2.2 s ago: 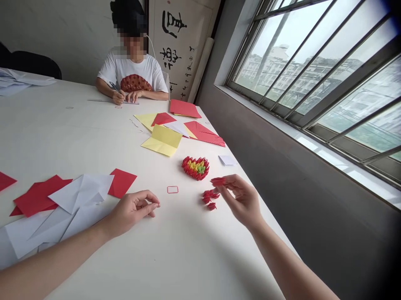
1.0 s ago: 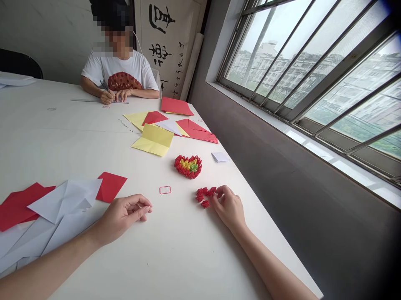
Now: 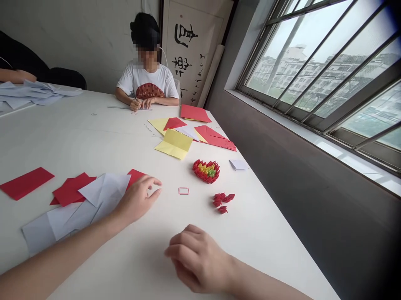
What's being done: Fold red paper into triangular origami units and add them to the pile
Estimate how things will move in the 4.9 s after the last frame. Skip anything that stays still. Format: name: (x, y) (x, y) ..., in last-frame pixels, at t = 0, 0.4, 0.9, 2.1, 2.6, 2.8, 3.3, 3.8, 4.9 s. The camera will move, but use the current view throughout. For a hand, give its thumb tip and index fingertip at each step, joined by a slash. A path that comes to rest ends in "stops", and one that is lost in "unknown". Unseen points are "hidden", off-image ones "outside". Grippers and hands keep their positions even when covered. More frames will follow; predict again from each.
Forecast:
red paper sheet: (135, 177) (137, 177) (142, 175) (168, 197) (168, 204) (168, 205) (168, 203) (168, 205) (167, 207)
left hand: (160, 189)/(161, 188) (136, 188)/(137, 190) (129, 183)/(135, 179) (169, 198)/(175, 202) (171, 201)/(175, 213) (173, 214)/(173, 218) (174, 214)/(173, 216) (174, 215)/(173, 218) (174, 217)/(172, 222)
right hand: (179, 261)/(165, 259) (148, 271)/(135, 268) (151, 269)/(138, 268) (176, 201)/(179, 208) (174, 204)/(181, 210) (173, 205)/(180, 210) (175, 202)/(179, 209) (174, 203)/(181, 208) (173, 205)/(179, 207)

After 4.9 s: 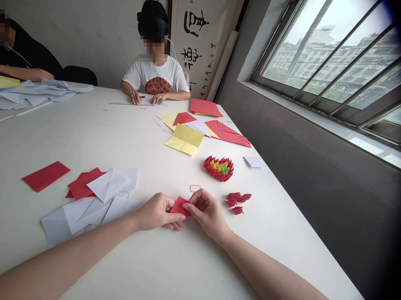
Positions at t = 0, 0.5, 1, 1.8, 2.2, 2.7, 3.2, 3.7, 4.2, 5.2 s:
red paper sheet: (180, 206) (180, 205) (181, 195) (181, 195) (184, 199) (185, 199) (184, 198) (181, 207) (180, 204) (181, 196)
left hand: (187, 216)/(184, 221) (187, 214)/(185, 220) (184, 202)/(188, 207) (182, 201)/(184, 206) (182, 200)/(182, 199) (179, 192)/(177, 198) (166, 177)/(170, 191) (181, 198)/(176, 209) (183, 201)/(179, 209) (182, 196)/(179, 208)
right hand: (185, 204)/(192, 205) (186, 203)/(190, 208) (185, 200)/(187, 206) (200, 189)/(197, 191) (186, 201)/(185, 207) (187, 200)/(187, 208) (189, 199)/(192, 208) (191, 208)/(181, 203) (186, 207)/(186, 211) (187, 201)/(187, 203)

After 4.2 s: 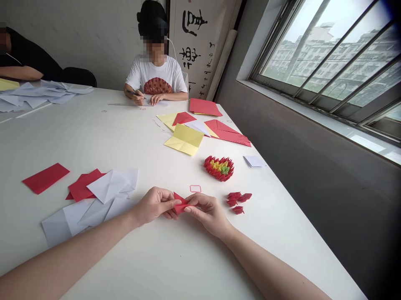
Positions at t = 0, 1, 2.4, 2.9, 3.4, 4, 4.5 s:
red paper sheet: (180, 204) (181, 196) (182, 202) stops
left hand: (183, 202)/(179, 210) (182, 197)/(179, 208) (181, 197)/(183, 202) (183, 196)/(185, 200) stops
right hand: (186, 208)/(186, 212) (188, 201)/(187, 203) (187, 201)/(193, 209) (186, 200)/(191, 207) stops

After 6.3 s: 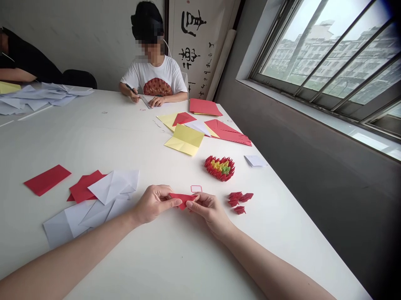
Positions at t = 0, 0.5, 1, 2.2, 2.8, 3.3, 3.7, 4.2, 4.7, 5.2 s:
red paper sheet: (184, 200) (179, 201) (180, 199) (179, 207) (180, 206) (183, 209) (186, 219) (181, 206) (178, 199) (178, 199)
left hand: (181, 200)/(179, 207) (185, 207)/(182, 213) (184, 205)/(175, 213) (182, 192)/(178, 207) (181, 192)/(184, 201) (184, 196)/(188, 206) (187, 204)/(186, 214) (186, 201)/(189, 207) (182, 194)/(184, 202) (182, 193)/(183, 201)
right hand: (188, 202)/(191, 208) (188, 201)/(189, 203) (199, 190)/(199, 197) (182, 212)/(183, 201) (187, 202)/(187, 216) (184, 205)/(184, 223) (183, 209)/(188, 231) (188, 201)/(190, 222) (188, 203)/(189, 214) (187, 203)/(188, 213)

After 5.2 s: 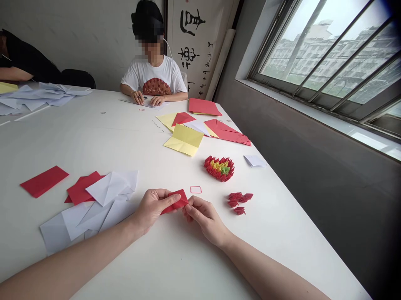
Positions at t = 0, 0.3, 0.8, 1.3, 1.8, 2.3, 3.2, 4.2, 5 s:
left hand: (181, 195)/(182, 203) (181, 196)/(182, 202) (182, 197)/(182, 210) (184, 199)/(180, 211) (187, 207)/(185, 217) (179, 196)/(184, 219) (170, 186)/(164, 214) (177, 196)/(185, 195) (182, 196)/(182, 201)
right hand: (187, 204)/(188, 214) (187, 203)/(188, 211) (190, 200)/(189, 209) (188, 201)/(188, 207) (190, 197)/(193, 206) (193, 195)/(194, 204) (192, 200)/(190, 205) (189, 203)/(182, 205) (186, 203)/(188, 209)

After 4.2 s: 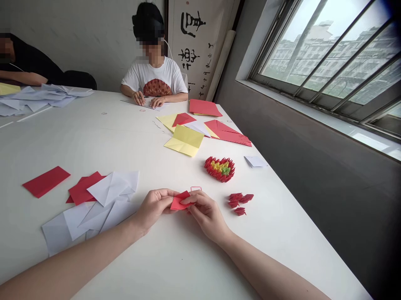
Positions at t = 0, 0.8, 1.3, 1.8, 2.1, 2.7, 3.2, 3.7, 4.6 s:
left hand: (178, 197)/(186, 196) (183, 197)/(183, 202) (184, 199)/(183, 209) (180, 191)/(181, 204) (181, 194)/(177, 207) (176, 190)/(187, 200) stops
right hand: (190, 204)/(182, 205) (187, 204)/(188, 209) (194, 195)/(193, 214) (189, 203)/(192, 201) (189, 208)/(185, 206) (185, 212)/(173, 201) (184, 216)/(178, 206) (185, 211)/(185, 191) (186, 209)/(183, 199)

